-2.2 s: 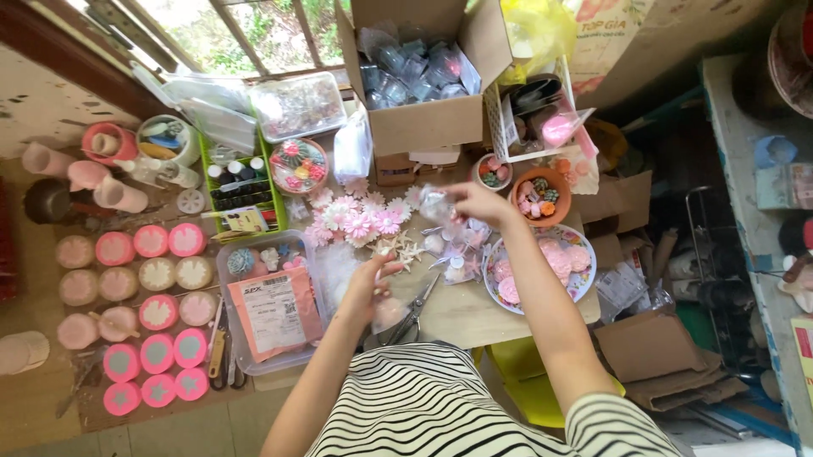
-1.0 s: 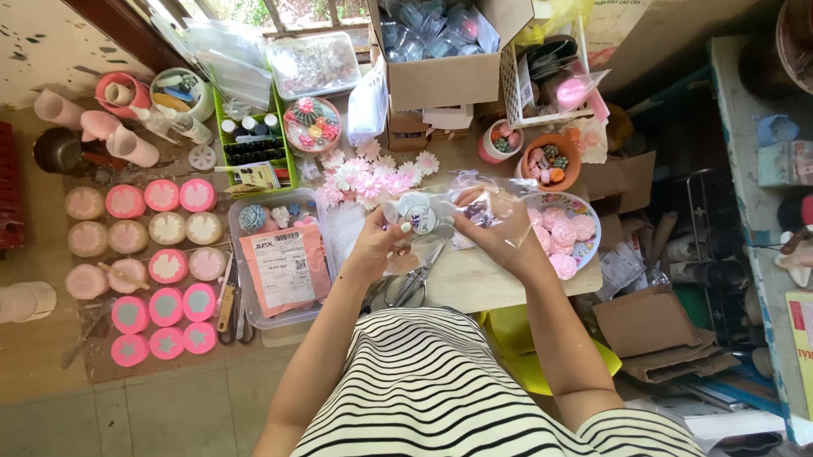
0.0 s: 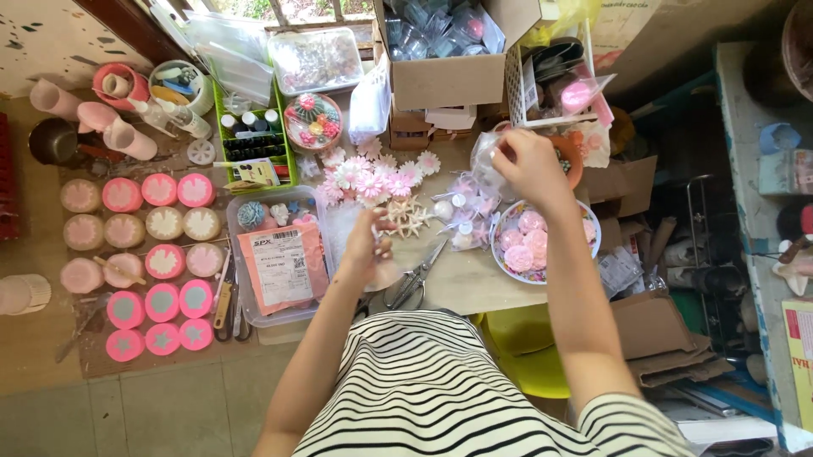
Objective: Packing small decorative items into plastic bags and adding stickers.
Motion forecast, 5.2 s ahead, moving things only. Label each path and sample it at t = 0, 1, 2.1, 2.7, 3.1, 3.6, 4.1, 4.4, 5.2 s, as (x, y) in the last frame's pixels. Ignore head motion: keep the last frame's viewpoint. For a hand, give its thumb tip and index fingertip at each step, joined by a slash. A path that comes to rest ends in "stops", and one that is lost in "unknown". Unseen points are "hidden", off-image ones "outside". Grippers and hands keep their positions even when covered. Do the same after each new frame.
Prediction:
clear plastic bag of round stickers: (488, 159) (460, 157) stops
small sheer drawstring pouch with peach ornament: (382, 272) (422, 238) (412, 294) (409, 291) (409, 292) (406, 292) (408, 303) (399, 312) hidden
small round white tag: hidden (459, 260) (466, 252) (467, 252) (470, 251) (473, 252) (448, 247) (432, 260) (421, 278)
left hand: (375, 212)/(389, 213) (398, 160)/(422, 167) (393, 223)/(412, 227) (396, 225)/(408, 228) (397, 227)/(409, 229) (399, 230)/(408, 228) (438, 261)/(435, 254) (422, 266)/(420, 261) (414, 286)/(418, 274)
right hand: (495, 153)/(501, 151) (464, 262)/(462, 262) (467, 251)/(471, 250) (473, 253)/(475, 250) (470, 253)/(474, 252) (475, 253)/(477, 250) (457, 246)/(460, 239) (447, 265)/(449, 253) (434, 287)/(438, 274)

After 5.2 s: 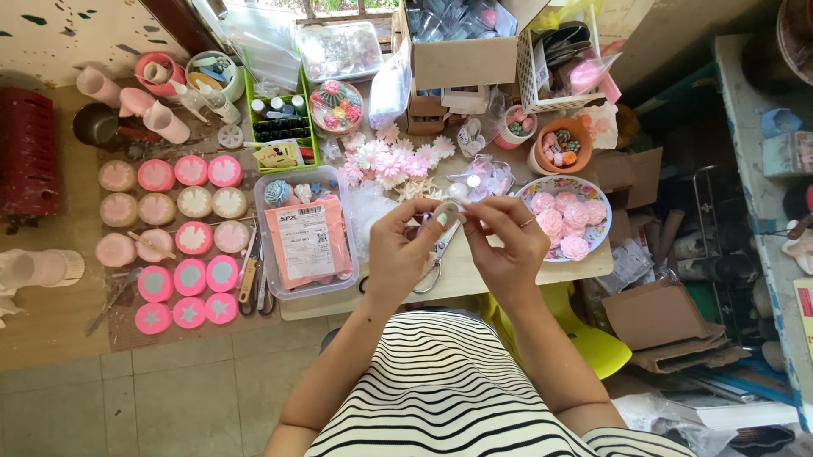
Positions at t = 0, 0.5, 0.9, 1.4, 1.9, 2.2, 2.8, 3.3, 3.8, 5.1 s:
small sheer drawstring pouch with peach ornament: hidden hidden (439, 265) (458, 268) (443, 267) (435, 268) (435, 271) (435, 274) (439, 279) (437, 283)
small round white tag: (450, 211) (455, 220) (461, 210) (493, 217) (462, 227) (463, 222) hidden hidden hidden (457, 234)
left hand: (442, 220)/(446, 211) (448, 227)/(451, 216) (461, 219)/(463, 214) (486, 219)/(493, 216) (419, 182)/(459, 166) (445, 205)/(452, 203) (441, 205)/(446, 205) (445, 213)/(453, 207) (447, 214)/(455, 215) (448, 221)/(453, 221)
right hand: (462, 218)/(468, 201) (466, 221)/(464, 208) (601, 207)/(602, 203) (498, 235)/(503, 222) (471, 229)/(457, 220) (472, 226)/(467, 218) (515, 205)/(509, 208) (487, 231)/(496, 214) (480, 229)/(481, 209) (476, 231)/(480, 221)

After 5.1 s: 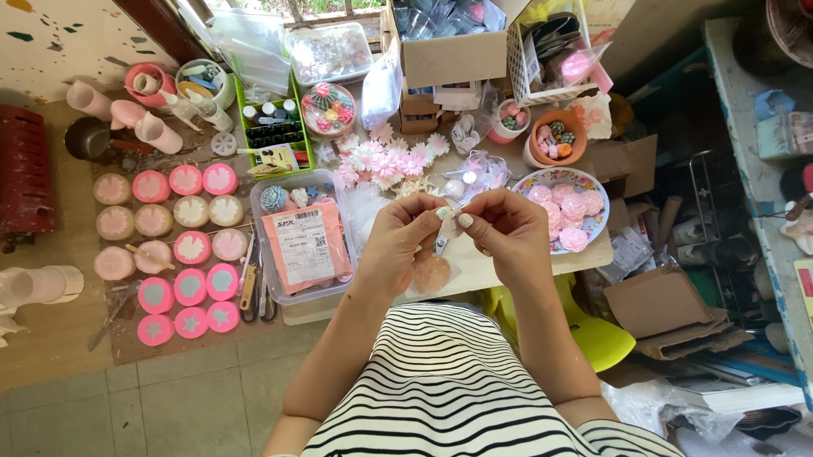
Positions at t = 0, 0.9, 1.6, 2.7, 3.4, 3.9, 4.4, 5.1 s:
small sheer drawstring pouch with peach ornament: (431, 273) (427, 267) (434, 269) (449, 251) (453, 247) (461, 247) (458, 241) (452, 226)
small round white tag: (448, 223) hidden hidden (468, 229) hidden hidden hidden hidden
left hand: (439, 210)/(445, 211) (444, 214)/(448, 216) (443, 255)/(463, 207) (439, 231)/(438, 219) (453, 223)/(440, 235) (456, 226)/(448, 206) (451, 219)/(454, 205) (426, 207)/(433, 181)
right hand: (467, 219)/(471, 210) (458, 211)/(465, 207) (494, 192)/(495, 195) (480, 218)/(475, 208) (488, 198)/(495, 202) (477, 200)/(474, 193) (477, 201)/(476, 194) (477, 206)/(476, 199)

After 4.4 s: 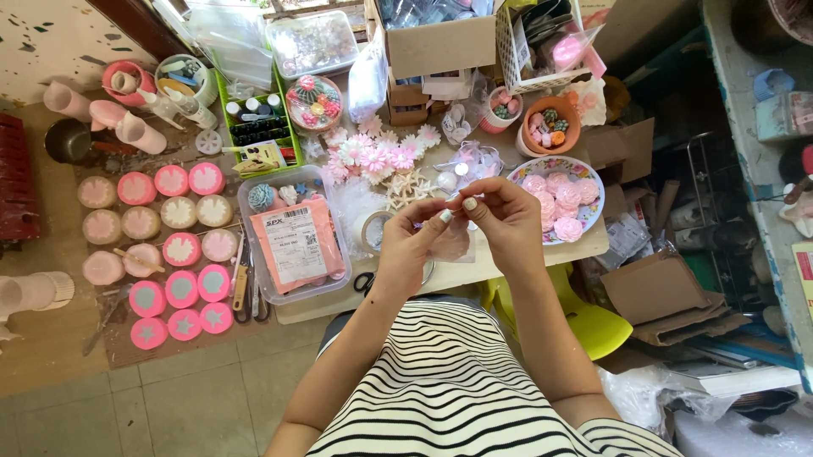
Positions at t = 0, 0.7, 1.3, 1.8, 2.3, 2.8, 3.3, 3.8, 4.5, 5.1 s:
small sheer drawstring pouch with peach ornament: (450, 241) (444, 225) (451, 235) (449, 242) (447, 242) (447, 234) (446, 235) (444, 231) (445, 227) (447, 223)
left hand: (442, 218)/(446, 203) (416, 207)/(423, 179) (438, 203)/(434, 196) (433, 212)/(441, 189) (436, 220)/(440, 207) (432, 210)/(433, 204) (426, 209)/(439, 207) (451, 246)/(442, 219) (457, 244)/(460, 229) (449, 233)/(458, 219)
right hand: (468, 200)/(466, 193) (469, 205)/(468, 197) (458, 204)/(456, 198) (445, 212)/(439, 210) (453, 214)/(449, 211) (460, 197)/(457, 199) (458, 199)/(457, 199) (460, 197)/(458, 198) (465, 196)/(461, 199) (467, 194)/(461, 198)

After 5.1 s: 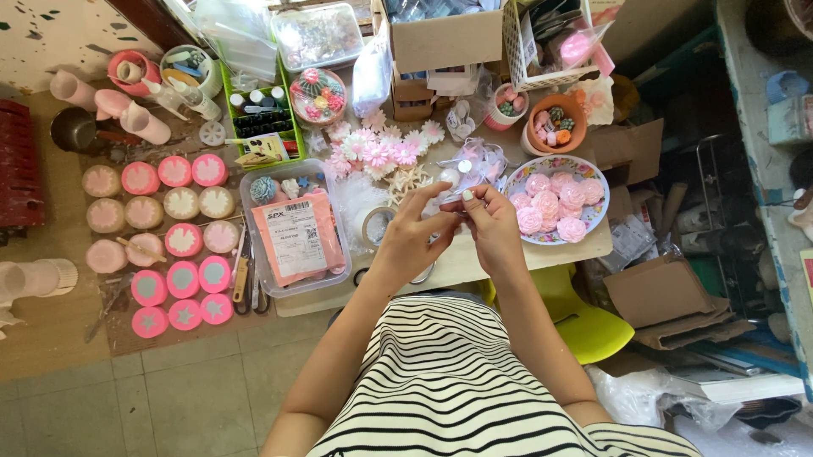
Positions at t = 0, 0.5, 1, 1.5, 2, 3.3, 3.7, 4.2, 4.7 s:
small sheer drawstring pouch with peach ornament: (447, 222) (432, 224) (434, 218) (428, 223) (431, 225) (435, 228) (429, 222) (432, 221) (436, 227)
left hand: (449, 231)/(458, 217) (425, 195)/(429, 194) (421, 203)/(430, 187) (411, 198)/(427, 193) (421, 207)/(427, 191) (431, 205)/(436, 202) (422, 197)/(427, 198) stops
right hand: (469, 193)/(462, 197) (447, 217)/(447, 196) (460, 214)/(447, 198) (451, 216)/(447, 208) (437, 209)/(429, 196) (443, 204)/(451, 196) (442, 212)/(437, 192) (444, 202)/(437, 193) (446, 209)/(446, 205)

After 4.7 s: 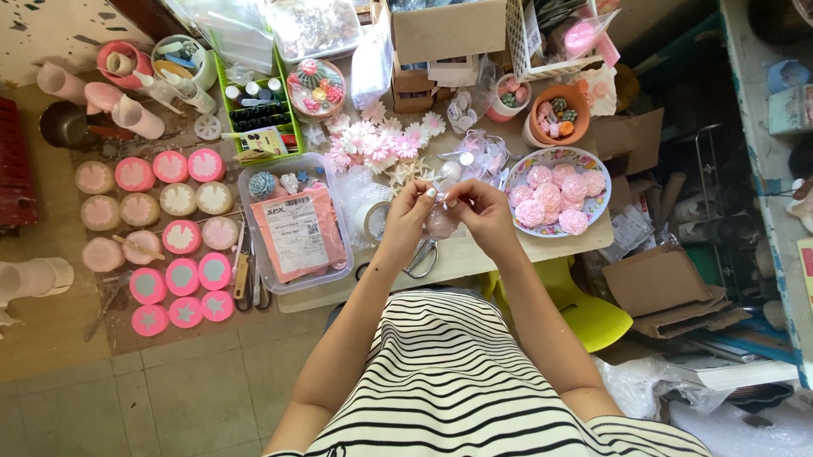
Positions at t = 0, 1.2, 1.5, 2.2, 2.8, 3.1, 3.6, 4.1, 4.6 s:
small sheer drawstring pouch with peach ornament: (440, 221) (431, 210) (436, 214) (437, 218) (441, 217) (437, 215) (473, 181) (481, 179) (481, 179)
small round white tag: hidden hidden (452, 193) (445, 194) (442, 195) (452, 190) (467, 182) (480, 174) (480, 174)
left hand: (430, 191)/(435, 194) (391, 180)/(400, 181) (406, 182)/(412, 181) (424, 187)/(422, 186) (416, 185)/(413, 189) (409, 188)/(410, 189) (367, 216)/(367, 210) (322, 266)/(322, 262) (296, 266)/(294, 262)
right hand: (450, 203)/(450, 199) (469, 206)/(475, 196) (458, 200)/(458, 200) (450, 207)/(450, 207) (453, 210)/(452, 212) (451, 219)/(450, 210) (474, 183)/(473, 184) (456, 202)/(457, 192) (501, 119)/(501, 120)

